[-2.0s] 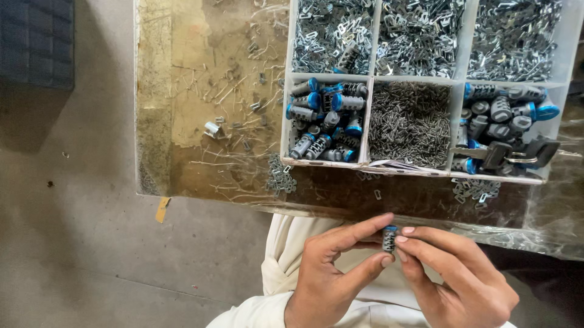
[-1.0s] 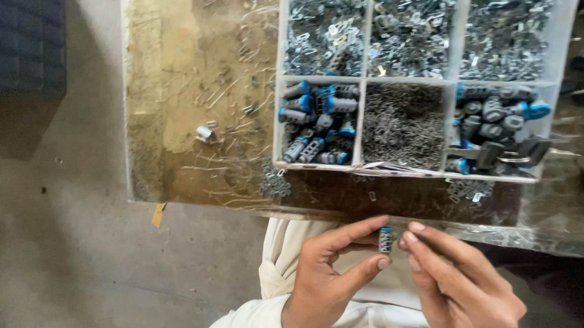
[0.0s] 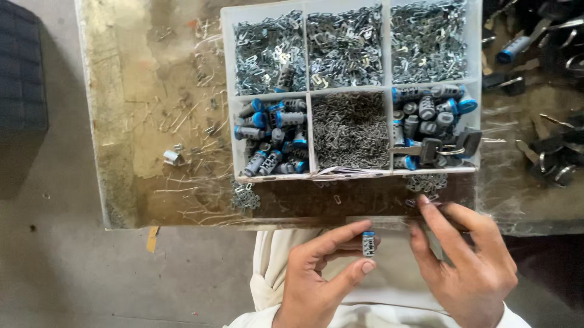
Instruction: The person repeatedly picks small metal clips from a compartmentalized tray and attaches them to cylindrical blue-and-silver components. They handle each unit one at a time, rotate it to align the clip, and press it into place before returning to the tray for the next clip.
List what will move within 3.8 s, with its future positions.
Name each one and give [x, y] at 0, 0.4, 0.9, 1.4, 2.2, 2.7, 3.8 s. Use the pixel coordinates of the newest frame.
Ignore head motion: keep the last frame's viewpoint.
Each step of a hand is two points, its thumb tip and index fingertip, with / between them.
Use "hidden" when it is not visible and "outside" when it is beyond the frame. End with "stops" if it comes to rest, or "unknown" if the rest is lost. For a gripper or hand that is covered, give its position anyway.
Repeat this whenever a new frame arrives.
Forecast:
grey lock cylinder with blue cap: [369, 243] [368, 243] [362, 241] [279, 227] [283, 225] [318, 230] [361, 236]
left hand: [373, 266]/[367, 224] [370, 265]/[364, 222] [362, 262]/[358, 219] [284, 244]/[276, 209] [289, 245]/[280, 208] [323, 251]/[316, 210] [364, 256]/[358, 218]
right hand: [415, 222]/[426, 202] [385, 243]/[389, 231] [374, 246]/[380, 232] [295, 222]/[272, 196] [318, 219]/[313, 205] [343, 236]/[342, 223] [409, 210]/[412, 193]

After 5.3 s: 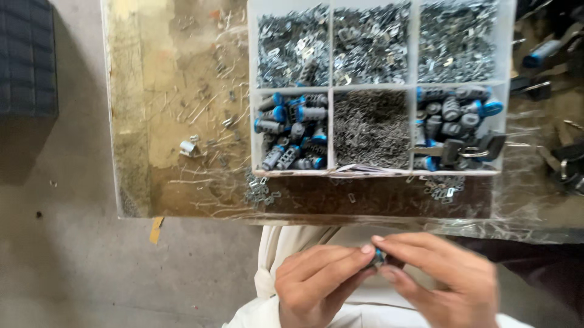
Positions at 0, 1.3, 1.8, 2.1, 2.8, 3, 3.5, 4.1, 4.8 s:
grey lock cylinder with blue cap: hidden hidden [296, 146] [350, 235] [389, 103] [388, 109] [382, 113] stops
left hand: [374, 269]/[367, 246] [323, 272]/[306, 229] [309, 244]/[304, 221] [341, 248]/[333, 225] [382, 118]/[405, 67] [366, 137]/[389, 91] [374, 145]/[393, 88] stops
right hand: [379, 266]/[384, 235] [384, 274]/[369, 242] [303, 170]/[308, 141] [362, 247]/[367, 225] [395, 153]/[403, 129] [400, 151]/[409, 126] [402, 155]/[414, 133] [409, 161]/[418, 135] [412, 144]/[425, 137]

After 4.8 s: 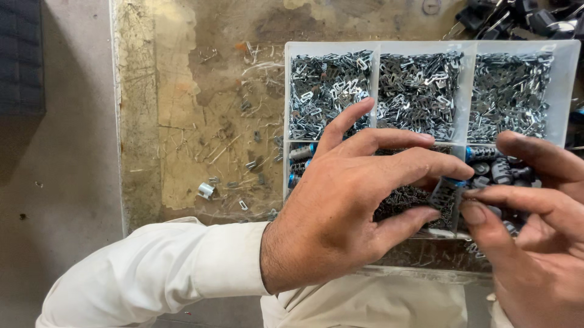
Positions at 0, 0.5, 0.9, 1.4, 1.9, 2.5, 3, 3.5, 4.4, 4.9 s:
left hand: [431, 222]/[467, 171] [430, 224]/[460, 172] [438, 232]/[459, 176] [432, 226]/[465, 175] [438, 233]/[458, 177] [430, 229]/[464, 180] [431, 229]/[470, 181] [429, 225]/[474, 183] [431, 228]/[460, 178] [434, 231]/[461, 178]
right hand: [458, 201]/[473, 196] [461, 207]/[471, 200] [464, 212]/[478, 205] [473, 204]/[483, 197] [477, 204]/[487, 197] [468, 201]/[480, 199] [466, 205]/[480, 199] [464, 205]/[477, 201] [468, 206]/[474, 206] [470, 202]/[480, 209]

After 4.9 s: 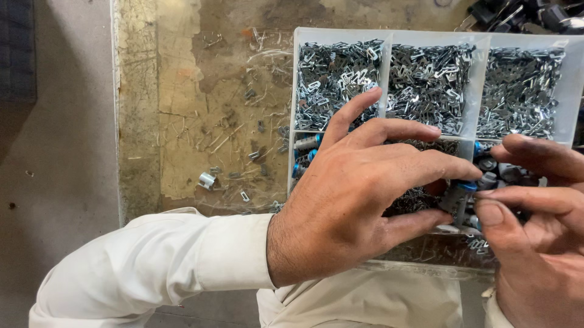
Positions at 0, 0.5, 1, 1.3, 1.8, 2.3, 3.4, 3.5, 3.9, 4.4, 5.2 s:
grey lock cylinder with blue cap: [458, 196] [455, 193] [456, 181] [455, 186] [456, 192] [456, 197] outside outside [414, 312] [419, 318] [405, 288]
bunch of black-headed keys: hidden hidden hidden hidden hidden hidden [566, 136] [580, 137] outside [514, 213] [516, 204]
left hand: [443, 227]/[476, 173] [436, 222]/[479, 172] [439, 210]/[477, 161] [436, 213]/[475, 163] [436, 219]/[478, 171] [439, 222]/[482, 173] outside/[452, 321] outside/[442, 315] outside/[411, 290] outside/[417, 297] [408, 312]/[401, 267]
right hand: [480, 198]/[489, 206] [465, 202]/[479, 198] [442, 214]/[461, 186] [464, 205]/[473, 186] [470, 209]/[472, 199] [466, 209]/[468, 200] outside [572, 146]/outside outside [519, 236]/[530, 211] [443, 257]/[462, 244]

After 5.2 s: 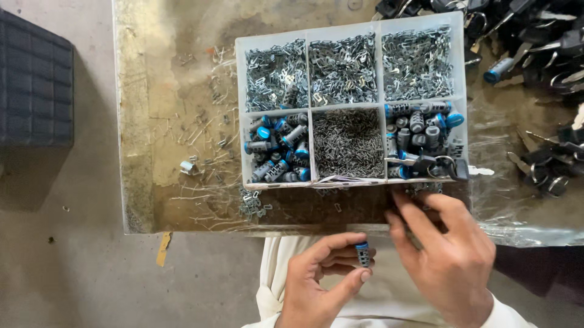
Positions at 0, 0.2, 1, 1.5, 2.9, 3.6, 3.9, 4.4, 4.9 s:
grey lock cylinder with blue cap: [363, 254] [358, 250] [365, 248] [347, 246] [323, 243] [269, 239] [276, 239] [309, 242] [310, 244]
left hand: [366, 275]/[360, 237] [364, 268]/[356, 232] [366, 270]/[365, 228] [351, 268]/[346, 227] [324, 263]/[320, 225] [276, 257]/[265, 223] [284, 256]/[274, 220] [314, 263]/[306, 224] [315, 262]/[308, 224]
right hand: [394, 223]/[403, 205] [393, 240]/[396, 221] [378, 255]/[384, 241] [368, 242]/[365, 221] [343, 245]/[334, 228] [293, 229]/[272, 204] [307, 229]/[299, 210] [329, 244]/[331, 229] [328, 248]/[329, 235]

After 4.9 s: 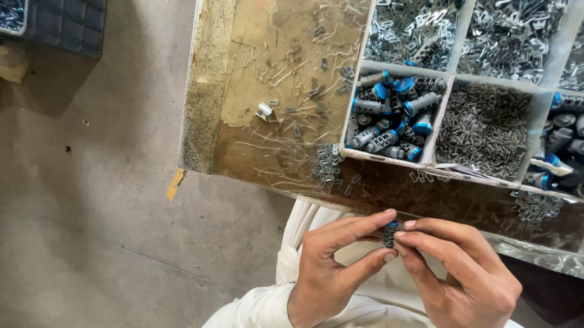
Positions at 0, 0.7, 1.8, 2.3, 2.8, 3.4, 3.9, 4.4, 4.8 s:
grey lock cylinder with blue cap: [390, 234] [354, 217] [407, 244] [410, 242] [405, 240] [402, 239] [414, 243] [406, 240] [336, 217]
left hand: [392, 255]/[391, 211] [362, 237]/[351, 197] [409, 267]/[407, 223] [413, 266]/[410, 220] [408, 264]/[403, 217] [407, 262]/[401, 219] [417, 267]/[413, 222] [407, 264]/[406, 216] [343, 235]/[330, 197]
right hand: [402, 242]/[410, 229] [394, 222]/[376, 183] [425, 257]/[434, 240] [432, 253]/[442, 239] [448, 231]/[449, 211] [434, 240]/[443, 229] [426, 251]/[435, 234] [419, 258]/[423, 240] [372, 229]/[364, 198]

